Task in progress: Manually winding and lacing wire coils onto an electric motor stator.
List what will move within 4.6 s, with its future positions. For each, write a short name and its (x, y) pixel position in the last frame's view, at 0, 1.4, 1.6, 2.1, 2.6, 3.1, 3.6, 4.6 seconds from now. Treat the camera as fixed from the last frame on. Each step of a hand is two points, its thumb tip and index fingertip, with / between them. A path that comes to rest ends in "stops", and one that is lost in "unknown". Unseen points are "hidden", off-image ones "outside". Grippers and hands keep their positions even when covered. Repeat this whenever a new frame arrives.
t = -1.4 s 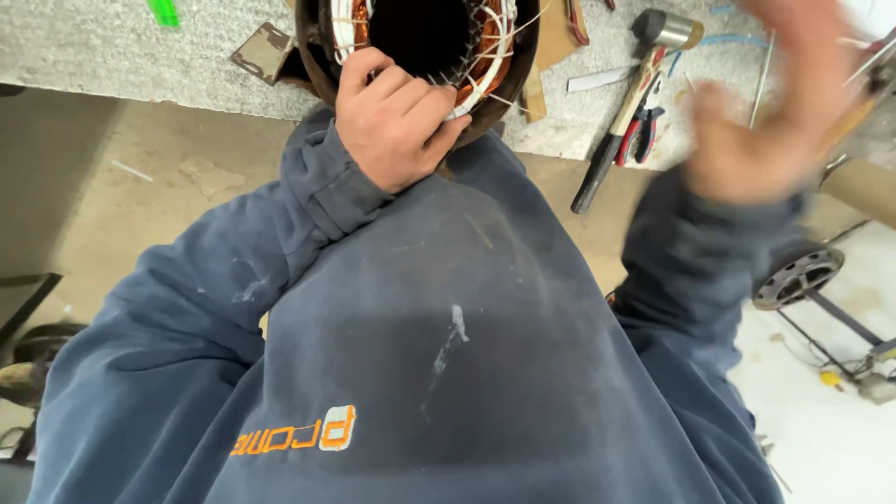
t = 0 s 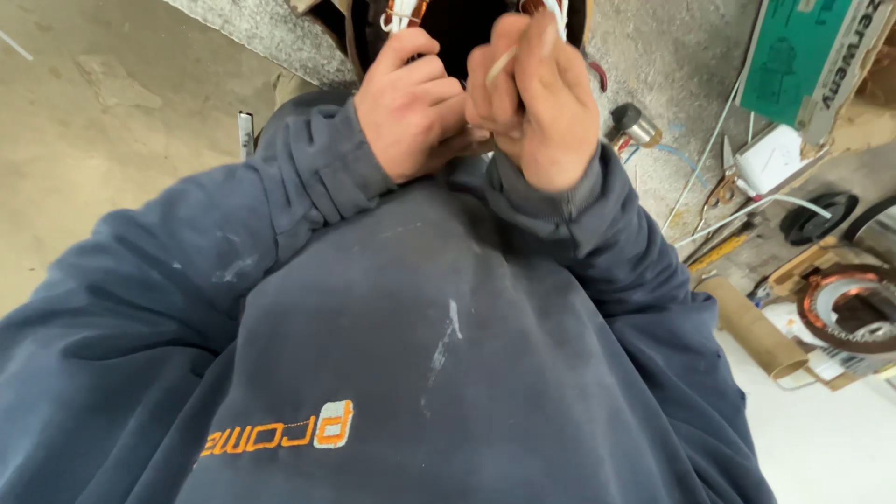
white lacing cord: (500, 66) (533, 243) (533, 244) (508, 184) (514, 169) (508, 135) (500, 145) (496, 124)
motor stator with copper coils: (469, 14) (434, 21) (434, 21) (434, 21) (434, 21) (447, 21) (434, 23) (434, 37)
left hand: (476, 131)/(462, 117) (477, 212)/(472, 192) (477, 211)/(470, 191) (478, 216)/(465, 195) (474, 180)/(502, 150) (452, 109)/(463, 74) (448, 104)/(462, 79) (442, 103)/(465, 78)
right hand: (556, 31)/(513, 111) (573, 242)/(541, 262) (563, 247)/(538, 261) (553, 270)/(541, 272) (576, 267)/(551, 267) (573, 269)/(546, 274) (529, 279)/(520, 279) (604, 208)/(603, 200)

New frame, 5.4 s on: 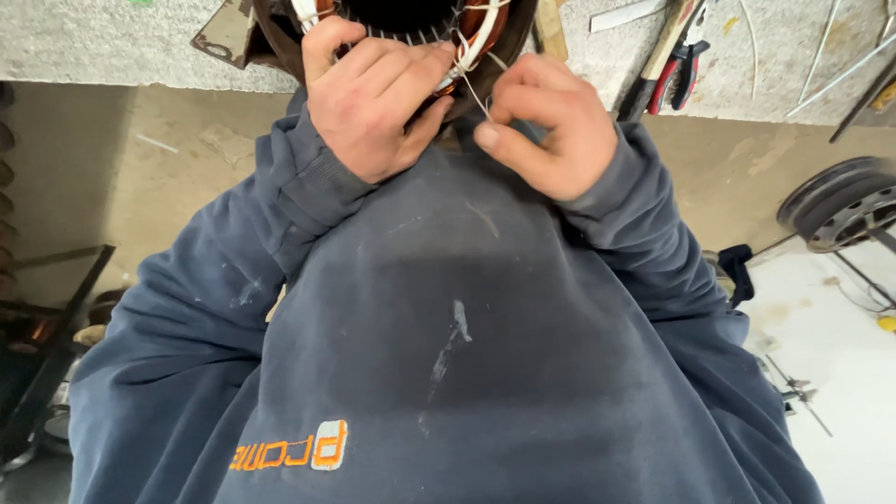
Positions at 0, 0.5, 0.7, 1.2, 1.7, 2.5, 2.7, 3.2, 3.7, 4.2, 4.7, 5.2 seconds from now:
white lacing cord: (479, 98) (497, 101) (493, 103) (511, 81) (508, 113) (537, 73) (541, 79) (551, 89) (568, 116) (568, 110) (629, 101) (597, 76)
flat wooden-handled tool: (550, 28) (550, 28) (550, 28) (550, 28) (550, 28) (521, 146) (508, 146) (516, 154) (541, 142) (561, 135) (583, 126) (578, 127)
motor stator with copper coils: (399, 14) (390, 17) (397, 21) (406, 8) outside (397, 57) (404, 62) (430, 75) (460, 95) (461, 93) (500, 26) outside
left hand: (427, 92)/(439, 54) (430, 85)/(433, 55) (435, 89)/(439, 55) (452, 90)/(466, 55) (470, 132)/(444, 121) (487, 80)/(451, 71) (491, 81)/(471, 72) (495, 101)/(474, 90) (512, 134)/(491, 116) (519, 129)/(494, 109) (602, 119)/(574, 127) (546, 62)/(496, 106)
right hand: (486, 132)/(504, 123) (537, 105)/(507, 123) (528, 122)/(504, 146) (474, 198)/(488, 191) (624, 107)/(601, 98) (559, 191)/(560, 161) (541, 183)/(541, 161) (546, 180)/(543, 153) (621, 208)/(570, 203) (603, 174)/(557, 186) (653, 220)/(580, 203) (715, 225)/(613, 209)

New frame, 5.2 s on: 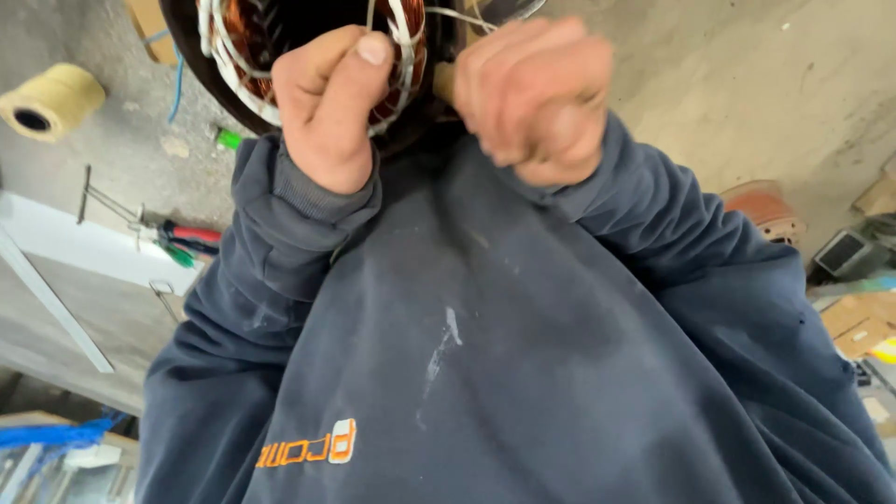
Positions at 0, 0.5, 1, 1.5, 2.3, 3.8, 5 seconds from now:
white lacing cord: (455, 15) (400, 39) (461, 29) (452, 25) (440, 33) (412, 21) hidden
flat wooden-handled tool: (448, 81) (439, 76) (431, 72) hidden hidden hidden (482, 33)
motor stator with copper coils: (315, 31) (293, 49) (351, 45) (324, 37) (352, 54) (333, 24) (346, 22)
left hand: (377, 43)/(374, 106) (399, 54)/(391, 94) (437, 80)/(443, 111) (372, 94)/(380, 129) (437, 74)/(459, 98) (424, 59)/(422, 94) (383, 18)/(385, 69)
right hand: (563, 123)/(517, 150) (446, 114)/(452, 130) (518, 168)/(491, 158) (493, 149)/(485, 146) (442, 80)/(474, 82) outside/(456, 22) (619, 51)/(568, 86)

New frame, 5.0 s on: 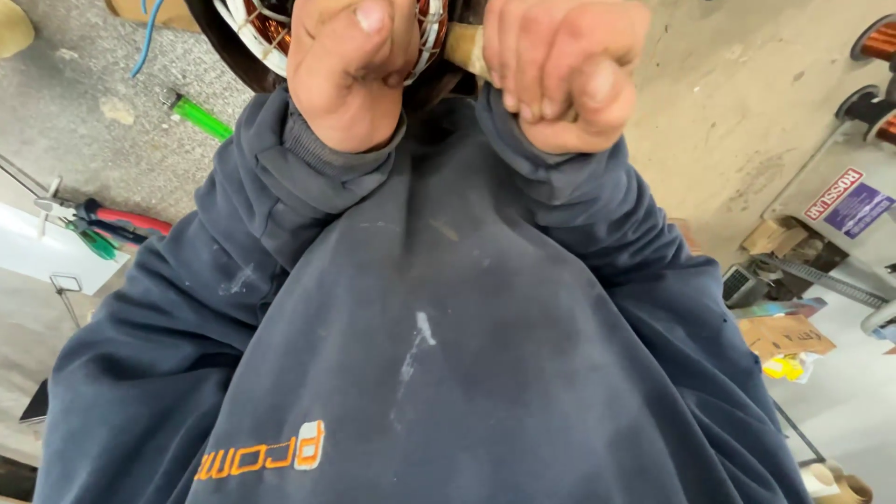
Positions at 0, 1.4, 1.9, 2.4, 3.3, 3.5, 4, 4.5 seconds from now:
white lacing cord: hidden outside outside (387, 14) (303, 179) (305, 187) (319, 156) (330, 140)
flat wooden-handled tool: (470, 49) hidden hidden hidden (450, 5) stops
motor stator with copper coils: (329, 21) outside (288, 1) (312, 11) (272, 15) (272, 15) (259, 22) (267, 22)
left hand: (368, 22)/(368, 72) (319, 21)/(329, 68) (291, 26)/(297, 82) (407, 60)/(396, 89) (387, 102)/(304, 52) (387, 106)/(313, 57) (357, 141)/(318, 76) (357, 125)/(317, 79)
right hand: (605, 88)/(553, 111) (382, 41)/(422, 64) unknown

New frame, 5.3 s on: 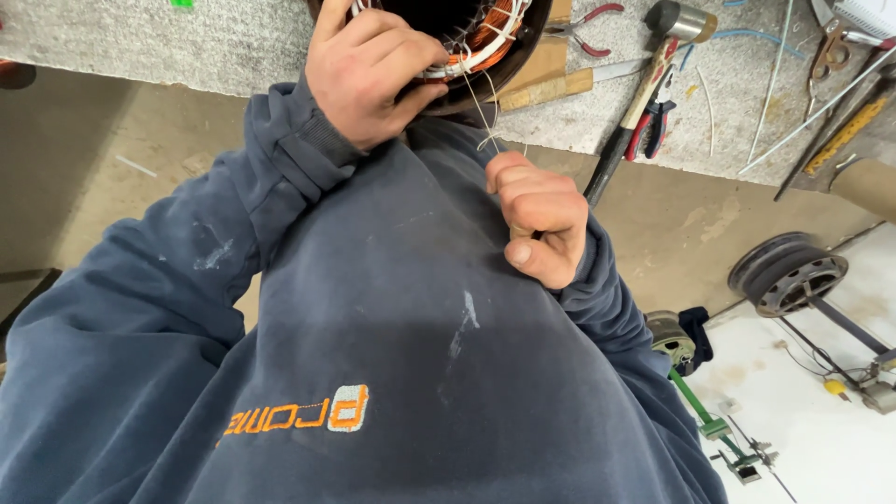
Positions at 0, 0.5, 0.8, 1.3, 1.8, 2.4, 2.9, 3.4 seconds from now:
white lacing cord: (483, 119) (490, 119) (492, 112) (516, 113) (537, 137) (536, 136) (530, 121) (525, 119)
motor stator with copper coils: (431, 17) (437, 26) (419, 31) (421, 20) (423, 22) (426, 51) stops
left hand: (424, 92)/(431, 61) (434, 87)/(434, 67) (420, 79)/(428, 62) (424, 65)/(439, 42) (432, 67)/(455, 42) (434, 50)/(438, 43) unknown
right hand: (511, 256)/(537, 242) (495, 245)/(530, 235) (480, 234)/(514, 228) (461, 224)/(507, 220) (463, 232)/(509, 230) (470, 214)/(492, 214) (459, 185)/(487, 185) (452, 180)/(487, 181)

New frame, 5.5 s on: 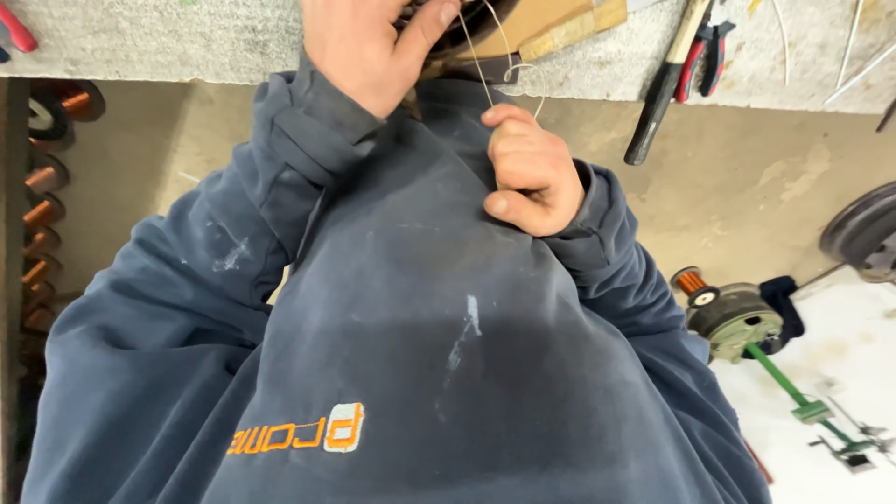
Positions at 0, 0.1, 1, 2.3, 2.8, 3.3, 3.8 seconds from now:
white lacing cord: (487, 70) (478, 67) (471, 68) hidden (456, 58) (484, 108) (595, 156)
motor stator with copper coils: (437, 21) (431, 10) outside (429, 12) (430, 3) (437, 9) (442, 6)
left hand: (447, 9)/(431, 2) (446, 12)/outside (431, 22)/(425, 7) (426, 33)/(426, 3) (430, 34)/(424, 2) stops
right hand: (486, 200)/(516, 191) (484, 198)/(513, 191) (585, 43)/(585, 20) unknown

